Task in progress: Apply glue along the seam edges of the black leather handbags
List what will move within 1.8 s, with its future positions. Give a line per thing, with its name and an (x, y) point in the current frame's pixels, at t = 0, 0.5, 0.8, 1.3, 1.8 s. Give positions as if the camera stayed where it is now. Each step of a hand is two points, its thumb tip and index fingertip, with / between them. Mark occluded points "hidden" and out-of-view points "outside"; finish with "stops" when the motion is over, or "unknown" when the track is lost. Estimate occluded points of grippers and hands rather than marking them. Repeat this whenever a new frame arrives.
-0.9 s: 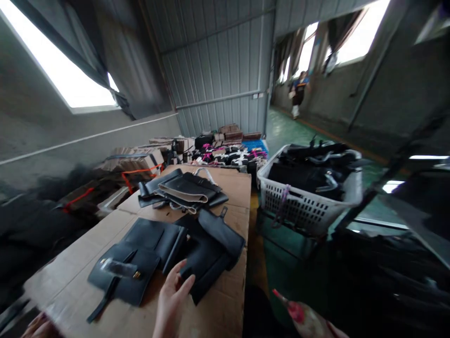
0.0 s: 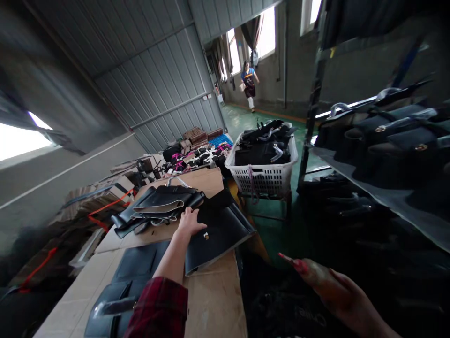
glue squeeze bottle with red nozzle: (322, 281) (317, 273) (317, 265) (315, 266) (316, 269)
black leather handbag with gold clasp: (214, 233) (219, 233) (222, 238) (224, 239) (228, 249)
left hand: (204, 224)/(197, 209) (217, 227)/(210, 225) (217, 238)/(211, 234) (228, 248)/(213, 236) (218, 251)/(213, 253)
right hand: (327, 271)/(314, 264) (323, 263)/(307, 258) (325, 261)/(309, 256) (324, 263)/(311, 253) (324, 265)/(312, 255)

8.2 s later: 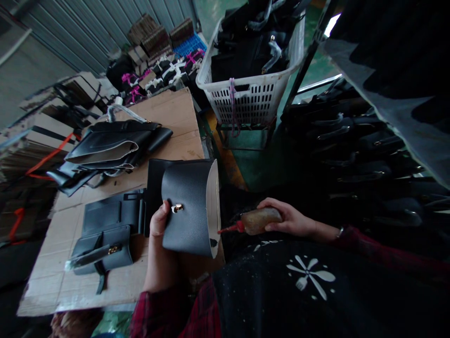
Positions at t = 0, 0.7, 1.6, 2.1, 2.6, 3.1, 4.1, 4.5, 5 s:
glue squeeze bottle with red nozzle: (259, 221) (264, 215) (273, 192) (261, 187) (258, 196) (261, 199) (264, 203) (262, 198) (263, 203)
black leather handbag with gold clasp: (186, 207) (187, 208) (168, 171) (177, 192) (177, 191) stops
left hand: (167, 201)/(178, 199) (176, 205)/(169, 210) (153, 185)/(144, 180) (180, 217)/(173, 219) (179, 215)/(175, 214) (178, 214)/(174, 212) stops
right hand: (266, 228)/(259, 210) (270, 224)/(263, 205) (279, 197)/(276, 182) (267, 193)/(264, 177) (267, 201)/(260, 186) (270, 206)/(262, 190) (270, 210)/(266, 196) (267, 206)/(263, 191) (270, 210)/(264, 194)

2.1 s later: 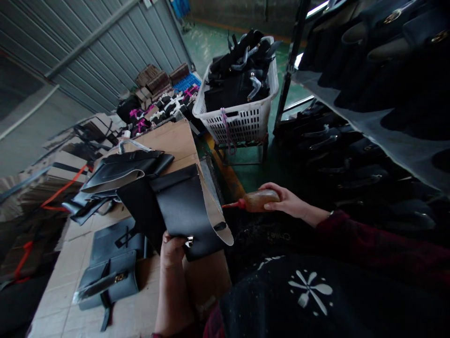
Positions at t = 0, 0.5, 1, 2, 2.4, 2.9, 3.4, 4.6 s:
glue squeeze bottle with red nozzle: (259, 201) (257, 211) (260, 213) (263, 217) (261, 212) (263, 217) (263, 210) (262, 202)
left hand: (184, 237)/(178, 240) (183, 235)/(180, 234) (182, 234)/(178, 233) stops
right hand: (264, 207)/(260, 191) (265, 215)/(258, 201) (269, 220)/(260, 205) (270, 224)/(265, 210) (267, 220)/(262, 205) (270, 224)/(264, 208) (268, 218)/(263, 203) (267, 209)/(264, 193)

